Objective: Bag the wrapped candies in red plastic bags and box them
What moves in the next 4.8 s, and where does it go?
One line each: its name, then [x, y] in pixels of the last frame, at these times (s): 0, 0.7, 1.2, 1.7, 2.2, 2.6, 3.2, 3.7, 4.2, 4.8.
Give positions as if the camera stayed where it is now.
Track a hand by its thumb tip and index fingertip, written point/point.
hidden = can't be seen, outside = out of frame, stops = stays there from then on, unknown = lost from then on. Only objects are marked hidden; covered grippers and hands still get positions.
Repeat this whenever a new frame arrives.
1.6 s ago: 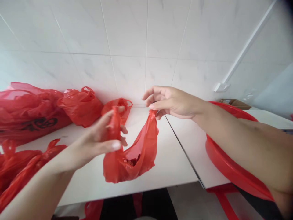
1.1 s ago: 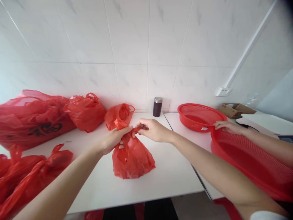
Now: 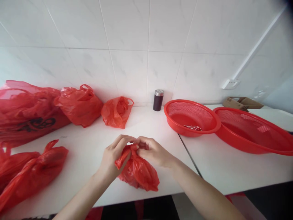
red plastic candy bag: [138, 170] [136, 162] [141, 164] [141, 157] [141, 164] [140, 160] [138, 162] [144, 162] [79, 164] [64, 166]
red bag of spare bags: [117, 112] [117, 112] [117, 112] [117, 112] [117, 112] [117, 112] [117, 112] [117, 112] [117, 112] [121, 116]
left hand: [128, 149]/[136, 143] [110, 157]/[113, 162] [131, 152]/[127, 163] [132, 144]/[130, 156] [126, 152]/[124, 165] [127, 149]/[127, 156] [121, 152]/[124, 158] [135, 152]/[137, 148] [81, 147]/[78, 143] [124, 127]/[124, 128]
right hand: [137, 152]/[135, 149] [158, 146]/[156, 145] [154, 155]/[147, 153] [154, 149]/[150, 148] [158, 153]/[152, 153] [153, 150]/[151, 153] [152, 149]/[155, 151] [157, 137]/[157, 137] [164, 146]/[164, 146] [163, 144]/[163, 146]

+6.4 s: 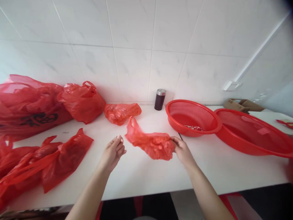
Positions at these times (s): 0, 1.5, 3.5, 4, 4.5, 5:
red plastic candy bag: [153, 144] [142, 164] [163, 166] [159, 161] [158, 158] [157, 159]
handful of wrapped candies: [192, 127] hidden [169, 137] [177, 124] [151, 151] [151, 151]
few wrapped candies: hidden hidden [184, 140] [184, 140] [184, 140] [178, 128]
left hand: [121, 135]/[121, 142] [119, 179]/[113, 170] [140, 160]/[145, 156] [140, 153]/[139, 141] [138, 155]/[138, 142] [132, 154]/[131, 150]
right hand: [170, 141]/[167, 141] [168, 171]/[156, 156] [172, 141]/[164, 134] [173, 126]/[170, 122] [170, 131]/[167, 124] [179, 132]/[179, 130]

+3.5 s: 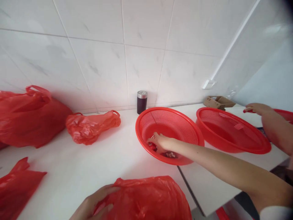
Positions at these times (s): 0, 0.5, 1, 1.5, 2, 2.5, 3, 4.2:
red plastic candy bag: [146, 199] [140, 195] [138, 190] [138, 191] [107, 217] outside outside [90, 205]
handful of wrapped candies: [154, 147] [161, 134] [130, 177] [130, 177] [130, 177] hidden hidden hidden
few wrapped candies: [171, 155] [171, 155] [171, 155] [161, 140] hidden hidden hidden hidden
left hand: [113, 200]/[121, 188] [111, 190]/[113, 167] [108, 195]/[111, 170] [99, 193]/[101, 183] outside/[47, 214] outside unknown
right hand: [157, 154]/[148, 146] [154, 141]/[151, 136] [152, 146]/[148, 136] [163, 143]/[163, 141] [162, 197]/[157, 197] [168, 155]/[155, 159] [150, 152]/[156, 156] [94, 165]/[86, 159]

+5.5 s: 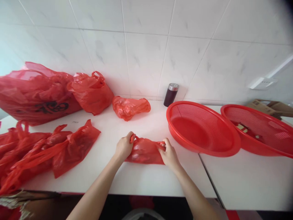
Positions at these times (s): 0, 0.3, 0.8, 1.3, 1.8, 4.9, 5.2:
red plastic candy bag: [77, 148] [77, 148] [77, 148] [77, 148] hidden [59, 156] outside
red plastic candy bag: [146, 151] [146, 148] [141, 153] [152, 154] [92, 151] hidden hidden
left hand: [133, 136]/[135, 140] [134, 135]/[136, 137] [123, 141]/[123, 147] [146, 149]/[148, 144] [94, 144]/[95, 141] [53, 147]/[61, 144] unknown
right hand: [159, 146]/[162, 147] [162, 146]/[160, 145] [163, 150]/[163, 147] [161, 149]/[166, 145] [160, 150]/[165, 143] [172, 172]/[168, 180] [98, 176]/[101, 178]

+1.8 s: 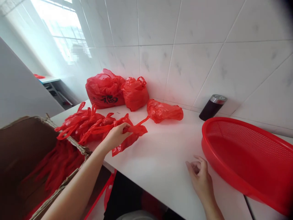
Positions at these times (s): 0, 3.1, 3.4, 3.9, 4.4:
red plastic candy bag: hidden [112, 132] [36, 142] [16, 186] [40, 189]
left hand: [131, 133]/[131, 130] [112, 124]/[114, 125] [22, 133]/[35, 129] [29, 174]/[29, 171] [51, 186]/[51, 182]
right hand: [187, 163]/[193, 158] [204, 189]/[196, 196] [130, 157]/[131, 160] [93, 166]/[86, 157] [95, 163]/[85, 158]

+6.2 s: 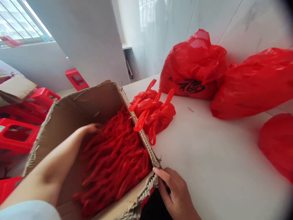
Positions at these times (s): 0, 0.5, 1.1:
knotted red candy bag: [162, 116] [164, 118] [100, 111]

